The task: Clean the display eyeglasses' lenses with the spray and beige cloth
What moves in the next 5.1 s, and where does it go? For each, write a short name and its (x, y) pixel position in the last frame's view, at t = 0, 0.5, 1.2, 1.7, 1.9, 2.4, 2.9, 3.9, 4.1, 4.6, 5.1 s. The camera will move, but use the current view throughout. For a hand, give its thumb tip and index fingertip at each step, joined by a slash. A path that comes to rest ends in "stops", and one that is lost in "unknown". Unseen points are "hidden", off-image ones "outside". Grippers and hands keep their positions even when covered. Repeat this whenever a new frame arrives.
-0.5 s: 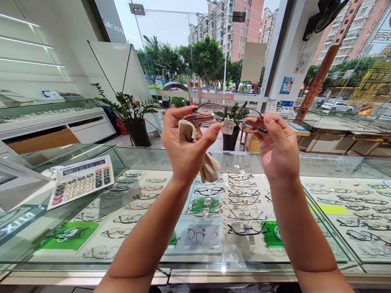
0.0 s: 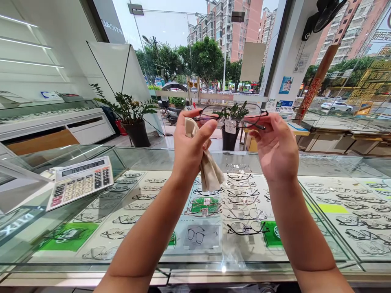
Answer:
dark-framed eyeglasses with tag: (232, 115) (235, 124) (244, 120) (295, 141) (300, 151) (275, 169) (272, 180) hidden hidden hidden hidden
round thin-rimmed eyeglasses: hidden hidden hidden hidden hidden hidden hidden hidden hidden (242, 194) (220, 162)
beige cleaning cloth: (205, 159) (203, 183) (202, 190) (194, 180) (193, 182) (203, 186) (212, 213) (223, 240) (222, 240) (218, 224) (209, 187)
left hand: (217, 121)/(200, 113) (229, 124)/(229, 136) (240, 131)/(236, 145) (214, 113)/(223, 126) (215, 113)/(220, 126) (237, 173)/(226, 174) unknown
right hand: (268, 118)/(254, 120) (235, 138)/(235, 133) (247, 136)/(245, 136) (295, 150)/(294, 151) (301, 157)/(305, 156) (278, 174)/(281, 173) (278, 183)/(277, 184) (274, 181)/(271, 178) (270, 180)/(271, 178) (269, 166)/(276, 168) (232, 169)/(238, 172)

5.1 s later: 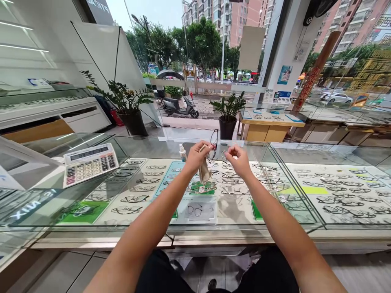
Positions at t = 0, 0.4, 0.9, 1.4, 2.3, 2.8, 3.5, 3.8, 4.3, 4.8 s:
round thin-rimmed eyeglasses: (213, 146) (216, 150) (219, 153) (220, 153) (222, 153) (223, 152) (225, 151) (226, 151) (224, 152) (217, 146)
beige cleaning cloth: (204, 167) (205, 168) (208, 172) (209, 172) (209, 173) (209, 176) (210, 178) (210, 177) (210, 175) (208, 172)
left hand: (214, 145)/(210, 147) (216, 149)/(214, 152) (219, 152)/(217, 154) (219, 152)/(218, 155) (221, 154)/(219, 156) (226, 158)/(222, 155) (227, 160)/(224, 156) (228, 160)/(224, 157) (225, 157)/(221, 155) (220, 151)/(216, 150)
right hand: (224, 152)/(229, 155) (220, 155)/(225, 160) (219, 159)/(224, 161) (222, 157)/(226, 159) (222, 154)/(226, 158) (224, 152)/(227, 155) (229, 151)/(242, 141) (231, 152)/(241, 142) (237, 157)/(236, 144) (235, 160)/(232, 148)

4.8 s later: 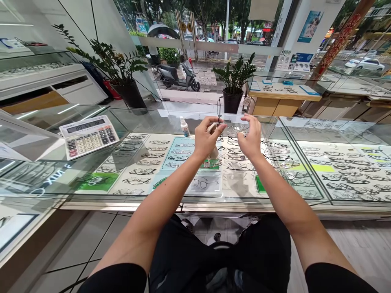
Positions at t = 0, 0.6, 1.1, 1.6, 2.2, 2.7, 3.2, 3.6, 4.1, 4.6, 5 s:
round thin-rimmed eyeglasses: (224, 118) (230, 123) (233, 124) (237, 121) (239, 120) (241, 118) (239, 120) (232, 127) (230, 129) (227, 133) (227, 133)
beige cleaning cloth: (213, 147) (214, 150) (214, 150) (206, 146) (199, 142) (189, 138) (208, 152) (211, 155) (213, 157) stops
small white spray bottle: (185, 128) (185, 128) (185, 128) (179, 122) (172, 114) (182, 103) (202, 123) (202, 127) (206, 129) (213, 135) (214, 135)
left hand: (227, 124)/(222, 123) (233, 133)/(218, 126) (231, 131)/(216, 117) unknown
right hand: (243, 136)/(240, 121) (231, 127)/(227, 127) (231, 127)/(229, 127) (233, 125)/(231, 125) (236, 124)/(234, 123) (238, 121)/(236, 122) (237, 122)/(234, 125) (232, 128)/(230, 132) (231, 129)/(229, 133) (228, 134)/(225, 140) (228, 134)/(226, 139)

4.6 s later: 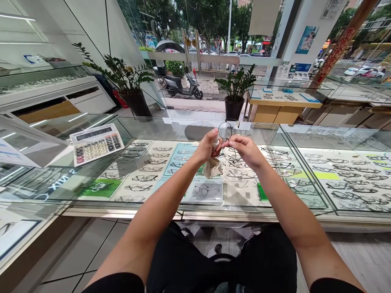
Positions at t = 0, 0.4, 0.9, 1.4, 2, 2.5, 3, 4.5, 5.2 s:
round thin-rimmed eyeglasses: (227, 141) (227, 141) (236, 132) stops
beige cleaning cloth: (212, 166) (212, 166) (213, 167) (173, 147) (178, 139) (183, 133) (188, 148) (223, 150) (224, 151)
small white spray bottle: (214, 143) (216, 143) (222, 144) (164, 113) (187, 135) (191, 133) stops
left hand: (219, 125)/(216, 150) (220, 126)/(216, 149) (225, 130)/(219, 154) (175, 116)/(169, 119) (194, 138)/(189, 138) (197, 132)/(187, 135) (192, 121)/(179, 119) (232, 137)/(219, 136) (227, 135)/(222, 136)
right hand: (228, 142)/(226, 148) (228, 142)/(227, 147) (238, 133)/(236, 136) (242, 131)/(240, 133) (239, 132)/(239, 134) (240, 132)/(238, 134) (242, 130)/(240, 132) (236, 134)/(233, 135) (237, 131)/(235, 133)

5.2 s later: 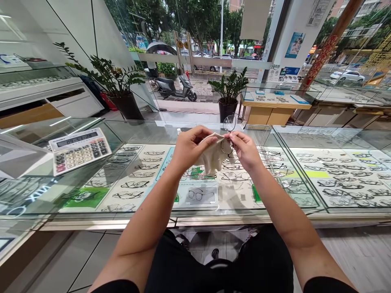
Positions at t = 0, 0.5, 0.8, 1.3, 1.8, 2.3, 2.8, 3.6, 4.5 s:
round thin-rimmed eyeglasses: (230, 134) (233, 131) (232, 132) (228, 134) (228, 133) (227, 133) (228, 134) (223, 136) (220, 142)
beige cleaning cloth: (216, 155) (220, 160) (227, 156) (223, 165) (217, 161) (221, 161) (220, 157) (211, 152) (212, 153)
left hand: (218, 139)/(214, 139) (232, 151)/(230, 151) (220, 138)/(219, 141) (232, 151)/(229, 152) (231, 154)/(230, 148) (230, 142)/(230, 139) (232, 146)/(229, 140) (208, 128)/(211, 141) (221, 141)/(219, 136)
right hand: (229, 134)/(226, 136) (232, 133)/(227, 136) (233, 132)/(229, 136) (229, 137)/(226, 141) (230, 136)/(227, 139) (227, 136)/(224, 139) (227, 137)/(228, 140) (226, 140)/(228, 143) (222, 142)/(225, 147)

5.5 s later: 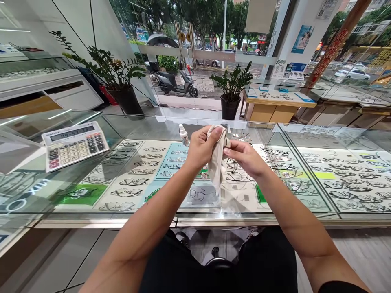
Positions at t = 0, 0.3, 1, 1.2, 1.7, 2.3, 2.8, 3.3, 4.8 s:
round thin-rimmed eyeglasses: (225, 142) (227, 140) (236, 137) (233, 138) (230, 143) (241, 38) (241, 9) (239, 42) (236, 39)
beige cleaning cloth: (216, 157) (219, 151) (203, 150) (205, 137) (209, 141) (163, 39) (155, 42) (173, 56) (164, 49)
left hand: (223, 127)/(219, 140) (234, 145)/(225, 136) (213, 119)/(203, 139) (227, 134)/(216, 134) (234, 153)/(227, 124) (237, 71)/outside (231, 53)/outside (221, 59)/(196, 25) (223, 55)/(190, 18)
right hand: (223, 150)/(224, 153) (229, 147)/(229, 150) (238, 136)/(237, 141) (237, 137)/(237, 144) (239, 146)/(240, 151) (326, 37)/(337, 3) (278, 69)/(303, 21) (270, 60)/(280, 42) (271, 66)/(281, 43)

